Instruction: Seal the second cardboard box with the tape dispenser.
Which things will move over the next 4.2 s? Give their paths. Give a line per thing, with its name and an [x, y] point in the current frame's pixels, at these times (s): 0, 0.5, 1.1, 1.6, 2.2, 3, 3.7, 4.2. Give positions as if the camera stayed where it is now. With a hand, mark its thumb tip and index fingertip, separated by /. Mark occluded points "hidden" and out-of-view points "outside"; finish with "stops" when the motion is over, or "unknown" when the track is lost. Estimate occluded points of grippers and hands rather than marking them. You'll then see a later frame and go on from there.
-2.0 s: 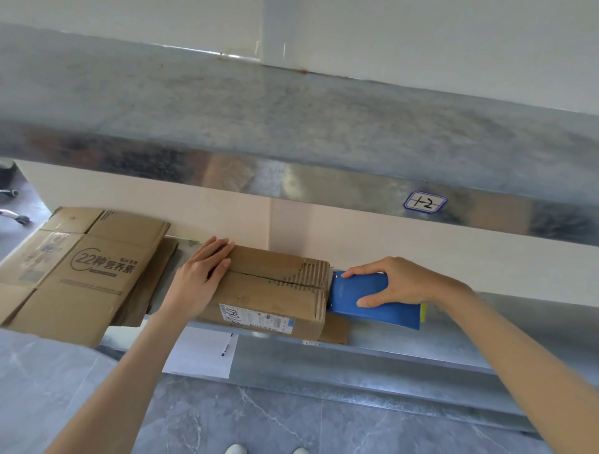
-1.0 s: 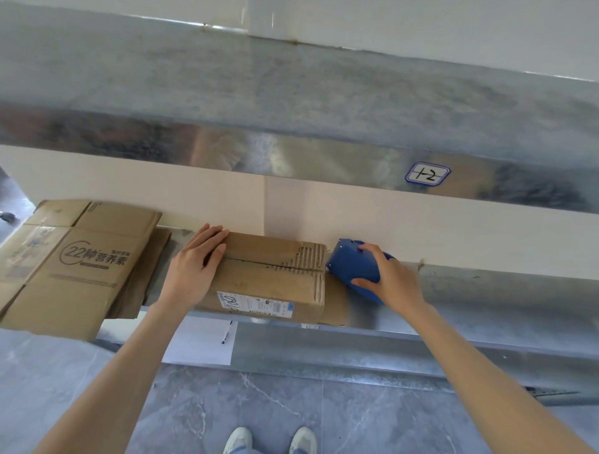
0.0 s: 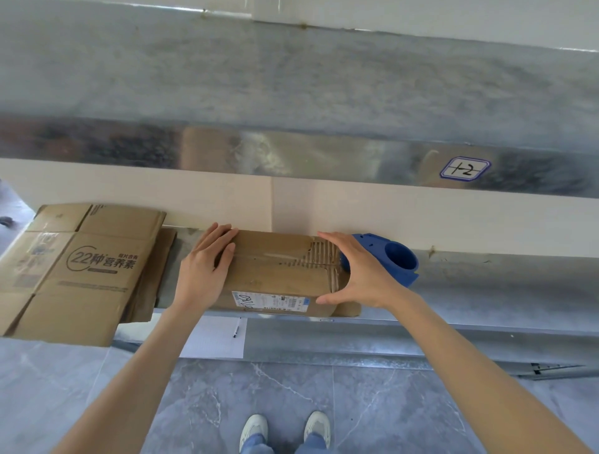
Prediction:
left hand: [228, 243]/[235, 229] [235, 247]/[233, 231] [252, 267]/[255, 232] [257, 281]/[255, 238] [259, 297]/[257, 239] [253, 303]/[245, 233] [255, 296]/[254, 239] [256, 292]/[244, 238]
right hand: [316, 299]/[318, 232] [307, 296]/[316, 235] [291, 281]/[280, 252] [282, 289]/[272, 252] [284, 282]/[275, 247] [292, 270]/[290, 237] [282, 274]/[274, 241] [300, 256]/[298, 232]

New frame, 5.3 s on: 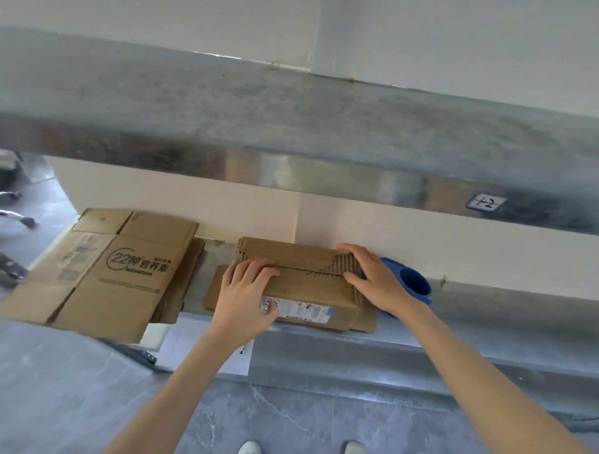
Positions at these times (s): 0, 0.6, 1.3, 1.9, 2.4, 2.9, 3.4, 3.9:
blue tape dispenser: [401, 286] [401, 286] [395, 288] [390, 283] [389, 281] [411, 270] [427, 278] [422, 297]
left hand: [272, 303]/[276, 275] [300, 305]/[279, 287] [323, 305]/[290, 282] [324, 317]/[295, 291] [322, 322]/[299, 297] [336, 307]/[324, 283] [368, 289]/[361, 258] [348, 304]/[371, 287]
right hand: [344, 274]/[334, 247] [344, 288]/[331, 256] [375, 275]/[364, 255] [383, 291]/[378, 255] [385, 289]/[374, 249] [405, 280]/[398, 242] [428, 304]/[427, 270] [426, 320]/[412, 284]

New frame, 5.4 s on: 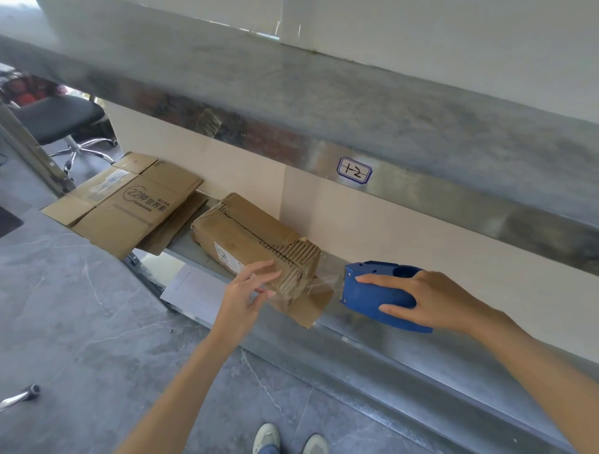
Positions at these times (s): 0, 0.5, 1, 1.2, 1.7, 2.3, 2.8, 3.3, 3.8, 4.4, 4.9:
blue tape dispenser: [387, 295] [385, 289] [383, 285] [383, 287] [383, 288] [384, 287] [376, 283] [357, 279] [368, 269] [334, 259] [326, 259]
left hand: [270, 292]/[280, 273] [277, 282]/[281, 270] [279, 281]/[282, 269] [276, 282]/[282, 270] [277, 287]/[281, 270] [291, 294]/[281, 274] [287, 304]/[291, 269] [270, 310]/[280, 259] [266, 311]/[276, 260] stops
right hand: [381, 298]/[361, 271] [378, 293]/[360, 265] [375, 288]/[359, 263] [376, 291]/[358, 265] [376, 292]/[358, 265] [375, 290]/[360, 263] [368, 288]/[346, 260] [351, 289]/[328, 267] [358, 272]/[339, 246] [321, 264]/[299, 241] [312, 263]/[317, 224]

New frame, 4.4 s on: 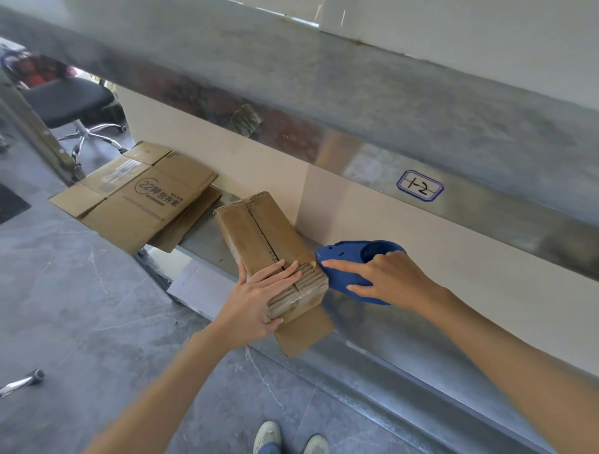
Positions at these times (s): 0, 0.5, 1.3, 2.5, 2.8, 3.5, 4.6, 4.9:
blue tape dispenser: [361, 271] [349, 268] [366, 282] [373, 280] stops
left hand: [283, 318]/[298, 268] [282, 316]/[298, 267] [284, 317]/[293, 269] [290, 293]/[287, 268] [285, 286]/[286, 268] [275, 293]/[284, 271] [291, 288]/[288, 273] [294, 297]/[287, 274]
right hand: [345, 274]/[322, 248] [333, 271]/[339, 229] [355, 286]/[365, 255] [302, 290]/[304, 266] [302, 283]/[303, 267] [312, 274]/[304, 261] [298, 287]/[303, 261] [298, 300]/[303, 263]

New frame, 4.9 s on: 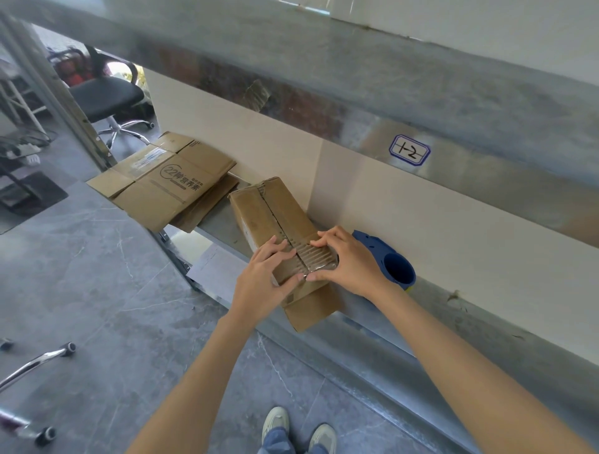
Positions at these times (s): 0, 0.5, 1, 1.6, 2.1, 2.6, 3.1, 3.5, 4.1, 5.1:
small brown cardboard box with shipping label: [284, 245] [283, 245] [283, 245] [284, 245] [283, 244] [284, 245] [275, 245] [271, 246] [269, 233] [262, 231]
left hand: [302, 274]/[296, 253] [282, 278]/[289, 249] [278, 275]/[289, 248] [300, 286]/[291, 247] [305, 278]/[290, 249] [304, 278]/[291, 251] [309, 288]/[295, 250] [263, 258]/[253, 228] [251, 235]/[241, 197] [234, 236]/[248, 187]
right hand: [305, 277]/[312, 244] [326, 262]/[312, 242] [337, 256]/[315, 242] [322, 281]/[315, 242] [313, 277]/[316, 245] [312, 270]/[316, 242] [301, 244]/[310, 223] [295, 250]/[309, 222] [302, 239]/[338, 227] [287, 232]/[325, 222]

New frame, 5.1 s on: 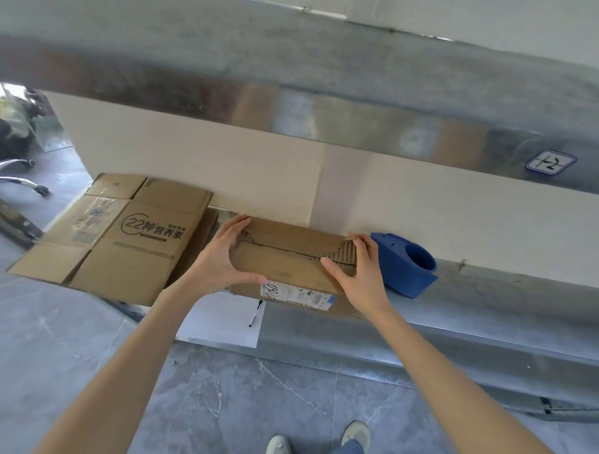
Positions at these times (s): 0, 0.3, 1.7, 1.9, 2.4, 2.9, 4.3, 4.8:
small brown cardboard box with shipping label: [291, 264] [281, 274] [324, 287] [336, 271] stops
blue tape dispenser: [403, 265] [403, 265] [403, 265] [403, 265] [403, 265] [403, 262] [422, 249] [441, 273]
left hand: [269, 281]/[253, 219] [239, 311]/[228, 240] [342, 329]/[311, 315] [355, 309]/[333, 292] [365, 305]/[340, 282] [344, 317]/[323, 290] [351, 319]/[329, 294] [385, 285]/[381, 254]
right hand: [323, 257]/[346, 234] [317, 253]/[328, 218] [361, 327]/[322, 266] [368, 293]/[341, 252] [367, 284]/[348, 252] [403, 259]/[399, 231] [419, 256]/[416, 224] [453, 298]/[438, 267]

